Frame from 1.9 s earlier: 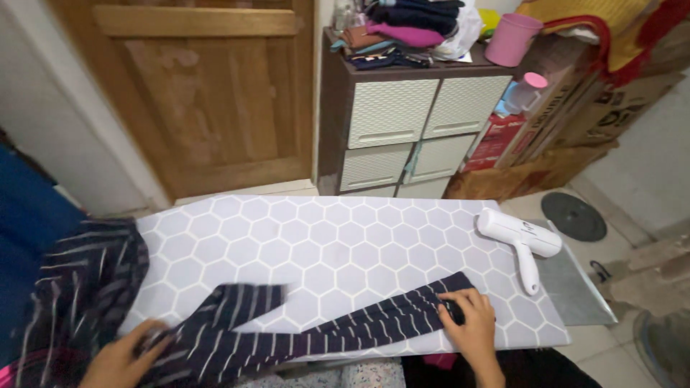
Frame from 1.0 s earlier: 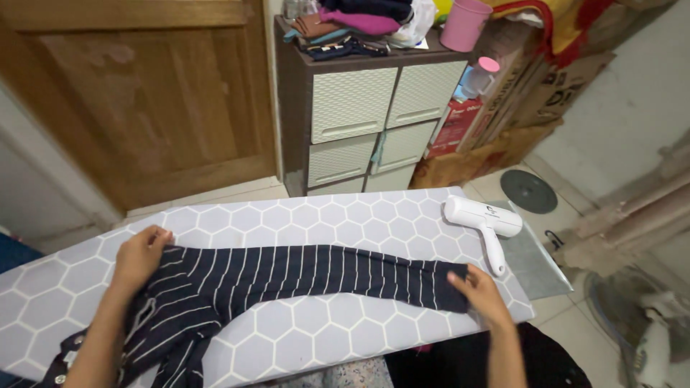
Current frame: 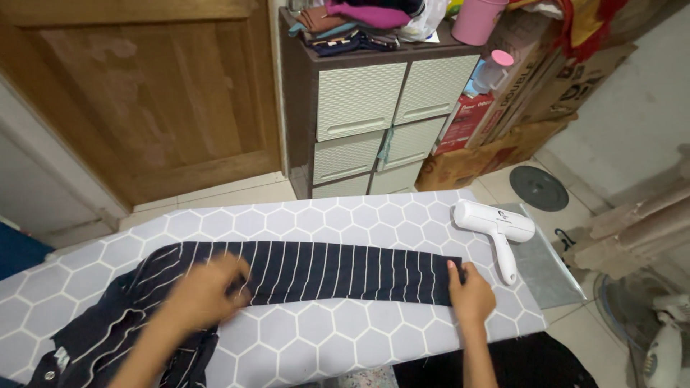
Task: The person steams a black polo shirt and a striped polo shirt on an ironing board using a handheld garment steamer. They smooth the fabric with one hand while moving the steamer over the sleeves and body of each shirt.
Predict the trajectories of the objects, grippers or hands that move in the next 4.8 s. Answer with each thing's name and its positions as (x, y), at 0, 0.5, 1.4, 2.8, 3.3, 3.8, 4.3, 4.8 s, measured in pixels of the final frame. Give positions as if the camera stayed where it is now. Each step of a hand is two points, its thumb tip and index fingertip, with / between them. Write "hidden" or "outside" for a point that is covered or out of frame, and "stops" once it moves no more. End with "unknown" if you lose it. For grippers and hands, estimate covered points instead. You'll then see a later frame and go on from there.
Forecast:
navy polo shirt with white stripes: (199, 286) (220, 303) (174, 312) stops
white T-shaped handheld steamer: (495, 226) (495, 226) (217, 277) (455, 273) (252, 285) (419, 282) (262, 286) (438, 284)
left hand: (232, 289)/(235, 267) (223, 351)/(218, 343) (221, 323)/(198, 252) (227, 323)/(203, 250) (223, 324)/(197, 249) (227, 327)/(198, 252) (223, 324)/(193, 251) (225, 324)/(205, 254)
right hand: (452, 262)/(462, 272) (467, 264)/(494, 261) (248, 259)/(216, 248) (471, 269)/(454, 239) (280, 269)/(257, 250) (439, 275)/(423, 247) (290, 270)/(273, 253) (459, 277)/(444, 248)

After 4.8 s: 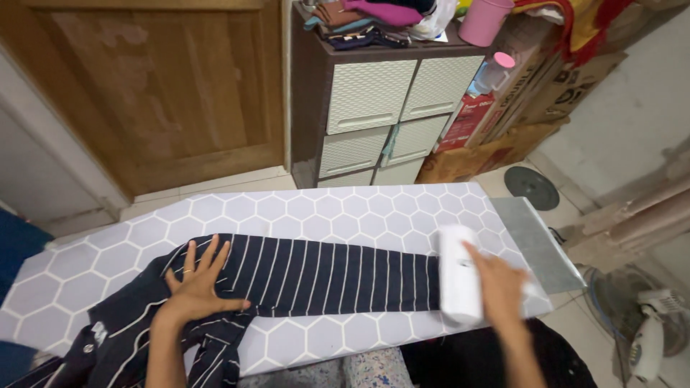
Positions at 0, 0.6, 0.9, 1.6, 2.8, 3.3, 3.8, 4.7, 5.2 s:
navy polo shirt with white stripes: (216, 296) (216, 296) (216, 296) (216, 296) (220, 315) (230, 315) (353, 293) (337, 274) (318, 265)
white T-shaped handheld steamer: (464, 275) (353, 271) (483, 286) (328, 269) (536, 234) stops
left hand: (246, 313)/(226, 245) (244, 311)/(217, 241) (246, 310)/(219, 240) (244, 312)/(216, 243) outside/(57, 367) outside (208, 213)/(212, 189) (187, 174)/(163, 172) (248, 245)/(232, 238)
right hand: (473, 271)/(459, 243) (361, 259)/(361, 254) (495, 284)/(482, 253) (339, 261)/(322, 238) (266, 261)/(275, 221) (267, 238)/(275, 235) (498, 210)/(491, 213) (365, 364)/(357, 347) (361, 201)/(374, 191)

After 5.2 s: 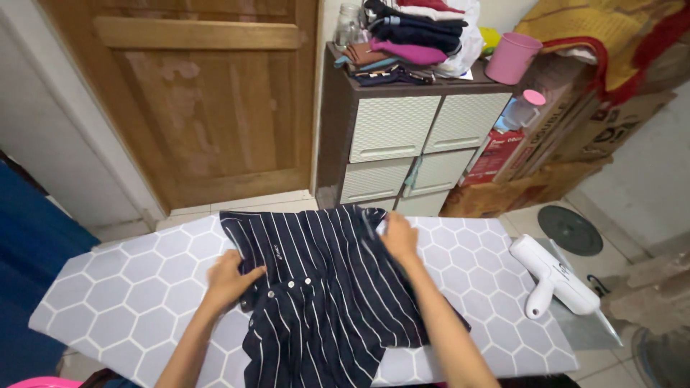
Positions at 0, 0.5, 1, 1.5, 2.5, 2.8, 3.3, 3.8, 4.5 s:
navy polo shirt with white stripes: (329, 291) (320, 275) (315, 274) (316, 269) (318, 274) (314, 283) (328, 291) (314, 294) (318, 291)
left hand: (262, 266)/(250, 258) (212, 215)/(202, 217) (216, 211)/(210, 201) (223, 272)/(184, 268) (237, 329)/(223, 328) (181, 349)/(176, 342) (143, 282)/(127, 285) (146, 248)/(135, 252) (245, 286)/(236, 255)
right hand: (376, 230)/(390, 221) (443, 203)/(430, 203) (411, 220)/(412, 220) (423, 226)/(421, 228) (439, 263)/(442, 249) (461, 304)/(464, 290) (436, 258)/(452, 248) (389, 222)/(398, 209) (412, 222)/(429, 213)

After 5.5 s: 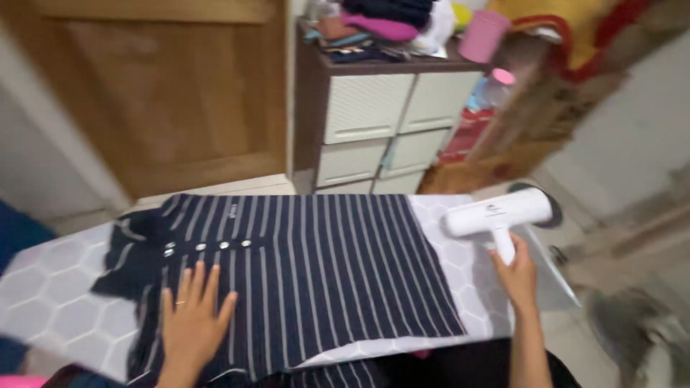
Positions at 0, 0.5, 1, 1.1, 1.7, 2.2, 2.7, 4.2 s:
white T-shaped handheld steamer: (498, 218) (201, 314) (426, 266) (436, 264) (250, 292) (380, 265) (274, 294) (424, 257)
left hand: (233, 298)/(213, 266) (179, 306)/(171, 278) (178, 304)/(168, 278) (178, 304)/(168, 278) (162, 303)/(161, 277) (158, 309)/(126, 302) (148, 310)/(136, 326) (166, 303)/(154, 306)
right hand: (488, 250)/(506, 235) (242, 293)/(243, 285) (451, 252)/(457, 263) (464, 249)/(470, 255) (282, 264)/(299, 268) (402, 249)/(413, 255) (308, 268)/(312, 269) (444, 246)/(456, 249)

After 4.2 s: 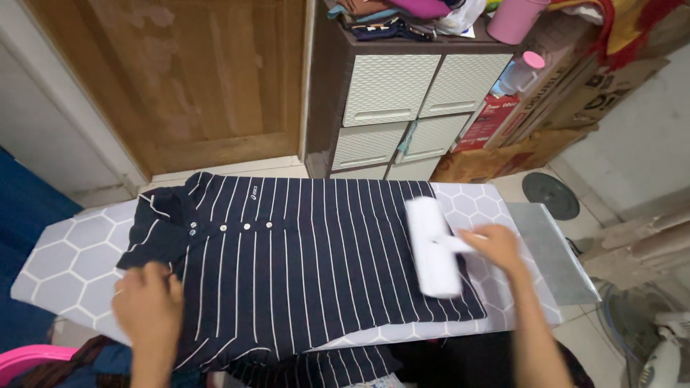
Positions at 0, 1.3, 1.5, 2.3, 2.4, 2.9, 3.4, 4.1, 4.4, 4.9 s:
white T-shaped handheld steamer: (437, 247) (293, 222) (393, 208) (362, 236) (418, 237) (324, 258) (472, 273) (274, 276) (462, 259) (401, 199)
left hand: (178, 275)/(167, 276) (248, 254)/(235, 226) (246, 256)/(232, 227) (250, 256)/(237, 228) (249, 257)/(236, 228) (251, 257)/(238, 228) (243, 266)/(229, 237) (183, 278)/(176, 253) (173, 278)/(112, 256) (203, 221)/(178, 223)
right hand: (459, 237)/(470, 241) (319, 201)/(334, 206) (408, 198)/(420, 206) (386, 225)/(397, 233) (438, 229)/(446, 235) (359, 239)/(371, 252) (495, 269)/(504, 276) (301, 257)/(322, 264) (481, 261)/(493, 268) (418, 226)/(430, 225)

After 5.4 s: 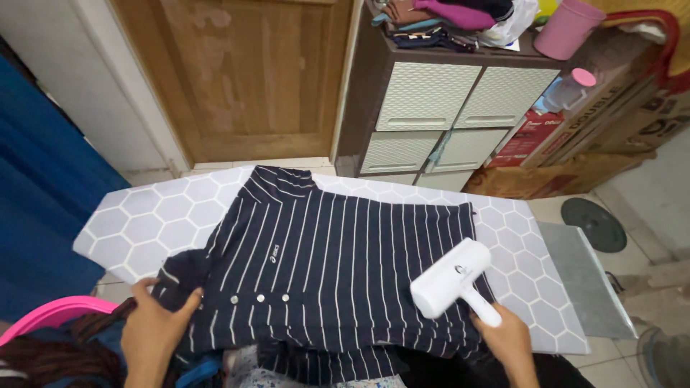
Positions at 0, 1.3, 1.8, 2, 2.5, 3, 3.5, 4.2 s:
white T-shaped handheld steamer: (453, 281) (453, 242) (361, 249) (497, 262) (339, 272) (504, 264) (414, 234) (359, 261)
left hand: (200, 290)/(148, 279) (234, 211)/(223, 216) (231, 215)/(219, 217) (229, 219)/(217, 221) (324, 217)/(327, 197) (326, 219)/(326, 197) (312, 215)/(314, 194) (307, 216)/(309, 194)
right hand: (473, 314)/(484, 313) (486, 241)/(488, 243) (396, 236)/(397, 241) (534, 258)/(539, 268) (384, 251)/(391, 257) (539, 260)/(547, 263) (443, 226)/(446, 231) (398, 248)/(409, 257)

